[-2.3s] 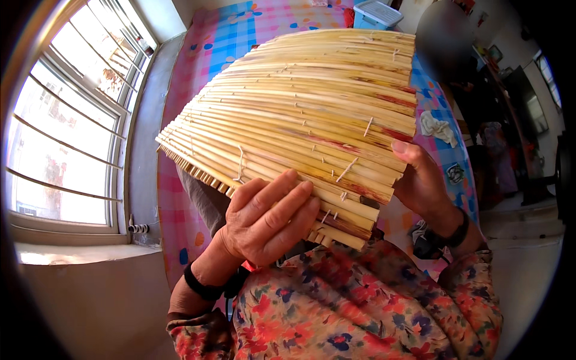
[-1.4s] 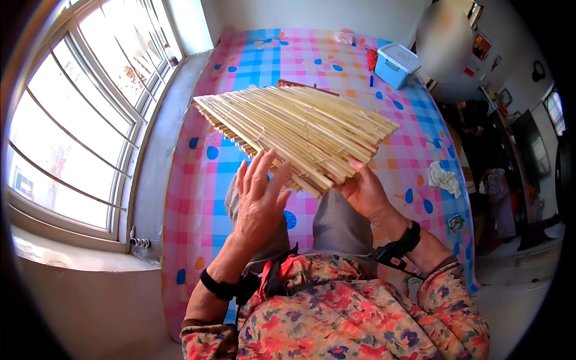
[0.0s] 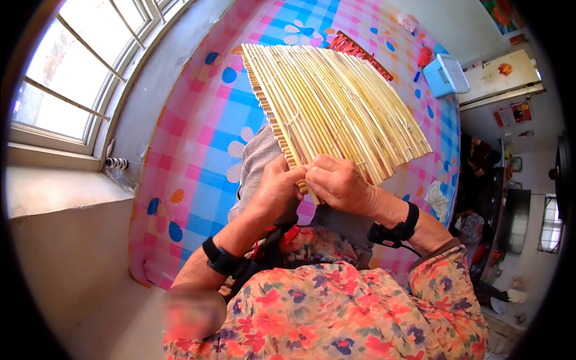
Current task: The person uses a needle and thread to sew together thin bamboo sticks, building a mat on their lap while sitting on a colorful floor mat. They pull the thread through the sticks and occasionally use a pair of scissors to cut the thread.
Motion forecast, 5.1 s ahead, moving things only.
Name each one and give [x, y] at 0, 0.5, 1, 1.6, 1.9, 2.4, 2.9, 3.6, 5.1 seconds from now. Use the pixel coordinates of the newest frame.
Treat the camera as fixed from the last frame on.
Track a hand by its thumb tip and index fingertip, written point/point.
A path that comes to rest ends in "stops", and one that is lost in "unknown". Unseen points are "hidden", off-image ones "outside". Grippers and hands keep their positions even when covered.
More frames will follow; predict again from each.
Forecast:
bamboo stick mat: [331, 108] [334, 112] [342, 121] [346, 120] [345, 122] [344, 121] [343, 116] [337, 110] [327, 107]
left hand: [310, 165]/[311, 160] [313, 164]/[314, 161] [315, 167]/[318, 170] [316, 166]/[315, 167] [314, 165]/[314, 167] [314, 167]/[313, 167] [308, 159]/[316, 162] [319, 163]/[323, 163] [297, 154]/[311, 157]
right hand: [312, 181]/[318, 181] [343, 213]/[339, 213] [328, 190]/[316, 177] [326, 189]/[315, 192] [323, 191]/[310, 191] [328, 180]/[309, 184] [328, 208]/[323, 202] [320, 185]/[325, 182] [323, 159]/[322, 154]

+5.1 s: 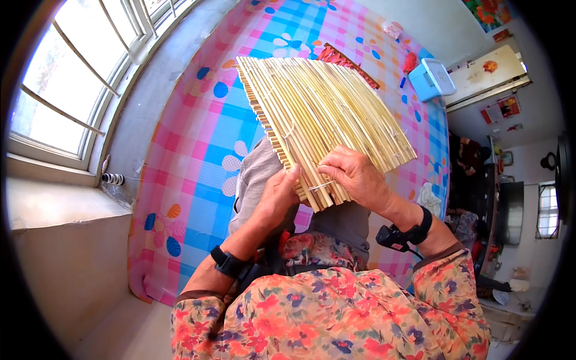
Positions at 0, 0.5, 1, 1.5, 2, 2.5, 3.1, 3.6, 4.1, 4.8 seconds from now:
bamboo stick mat: [322, 120] [325, 122] [335, 117] [322, 125] stops
scissors with orange handles: hidden hidden hidden [361, 242] [339, 245] [335, 246] [330, 245] [336, 245] [366, 227] [327, 234]
white thread: [319, 185] [325, 181] hidden hidden hidden hidden [250, 204] [268, 194] [266, 197] [278, 198]
left hand: [297, 166]/[309, 169] [294, 168]/[306, 176] [302, 191]/[302, 185] [235, 179]/[240, 180] [227, 179]/[231, 182] [225, 200]/[229, 199] [238, 208]/[243, 208] [255, 195]/[260, 192] [252, 202]/[255, 202] [264, 206]/[268, 206]
right hand: [323, 170]/[321, 165] [332, 154]/[329, 155] [312, 179]/[305, 169] [384, 204]/[380, 205] [334, 246]/[334, 248] [331, 248]/[336, 246] [333, 241]/[336, 242] [334, 238]/[335, 241] [363, 227]/[361, 229] [316, 240]/[309, 227]

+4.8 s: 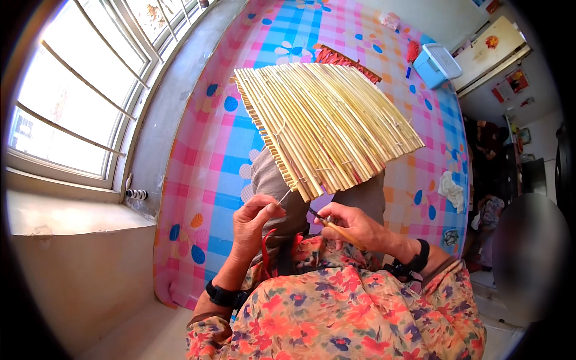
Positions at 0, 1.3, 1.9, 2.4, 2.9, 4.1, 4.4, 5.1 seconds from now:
scissors with orange handles: [331, 226] [302, 220] [302, 220] [301, 219] [300, 219] [301, 218] [302, 223] [292, 219]
left hand: [273, 205]/[277, 205] [270, 202]/[276, 200] [270, 202]/[275, 201] [271, 202]/[274, 201] [268, 201]/[272, 200] [263, 201]/[265, 197] stops
right hand: [321, 233]/[317, 222] [289, 214]/[287, 216] [286, 211]/[282, 215] [286, 210]/[281, 214] [284, 212]/[281, 214] [289, 222]/[283, 222] [291, 228]/[289, 223] [276, 224]/[276, 213]

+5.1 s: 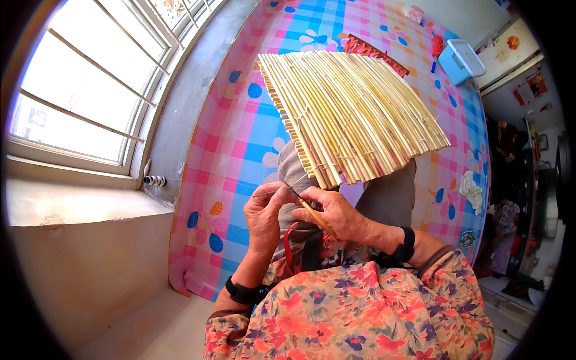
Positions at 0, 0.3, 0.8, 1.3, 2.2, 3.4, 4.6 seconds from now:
scissors with orange handles: [311, 210] [309, 212] [422, 191] [389, 216] [393, 198] hidden hidden
sewing needle: hidden [252, 194] [263, 202] hidden hidden hidden [309, 193]
left hand: [283, 189]/[284, 186] [271, 190]/[275, 187] [254, 199]/[259, 196] [299, 222]/[299, 220] [310, 225]/[313, 221] [343, 237]/[336, 232] [304, 202]/[308, 200]
right hand: [294, 213]/[294, 202] [295, 220]/[297, 208] [414, 193]/[418, 188] [389, 212]/[391, 214] [389, 196]/[391, 198] [405, 204]/[402, 199] [315, 171]/[316, 175]

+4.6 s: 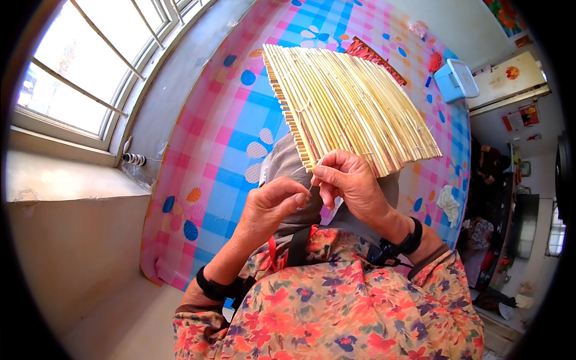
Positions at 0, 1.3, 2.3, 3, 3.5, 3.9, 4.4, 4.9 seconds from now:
sewing needle: [310, 188] [306, 206] hidden hidden hidden hidden hidden hidden
white thread: [300, 169] [299, 169] hidden [296, 167] [296, 167] [296, 167] [339, 151] [306, 162]
left hand: [303, 197]/[306, 196] [276, 194]/[277, 194] [285, 174]/[283, 166] [248, 148]/[248, 143] [164, 142]/[163, 143] [157, 145]/[156, 147] [263, 162]/[262, 153] [291, 177]/[288, 173]
right hand: [319, 167]/[318, 171] [312, 184]/[312, 189] [420, 186]/[417, 184] [275, 136]/[264, 117] [381, 149]/[377, 146] [381, 148]/[377, 144] [362, 161]/[357, 148] [340, 175]/[336, 165]

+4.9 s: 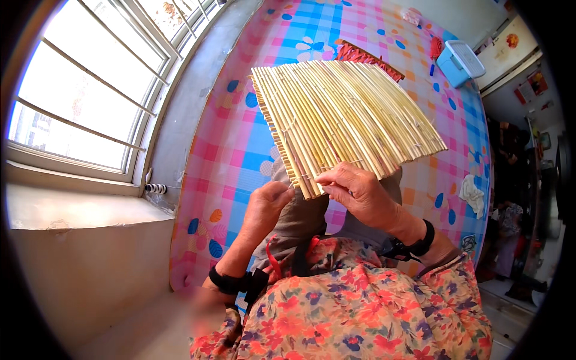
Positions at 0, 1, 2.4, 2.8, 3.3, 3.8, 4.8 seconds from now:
left hand: [291, 194]/[289, 190] [273, 169]/[307, 186] [300, 182]/[298, 182] [299, 185]/[297, 184] stops
right hand: [327, 190]/[321, 180] [300, 191]/[298, 181] [304, 176]/[307, 173] [304, 176]/[309, 171] [307, 180]/[308, 176] [309, 182]/[306, 175] [312, 179]/[310, 173]

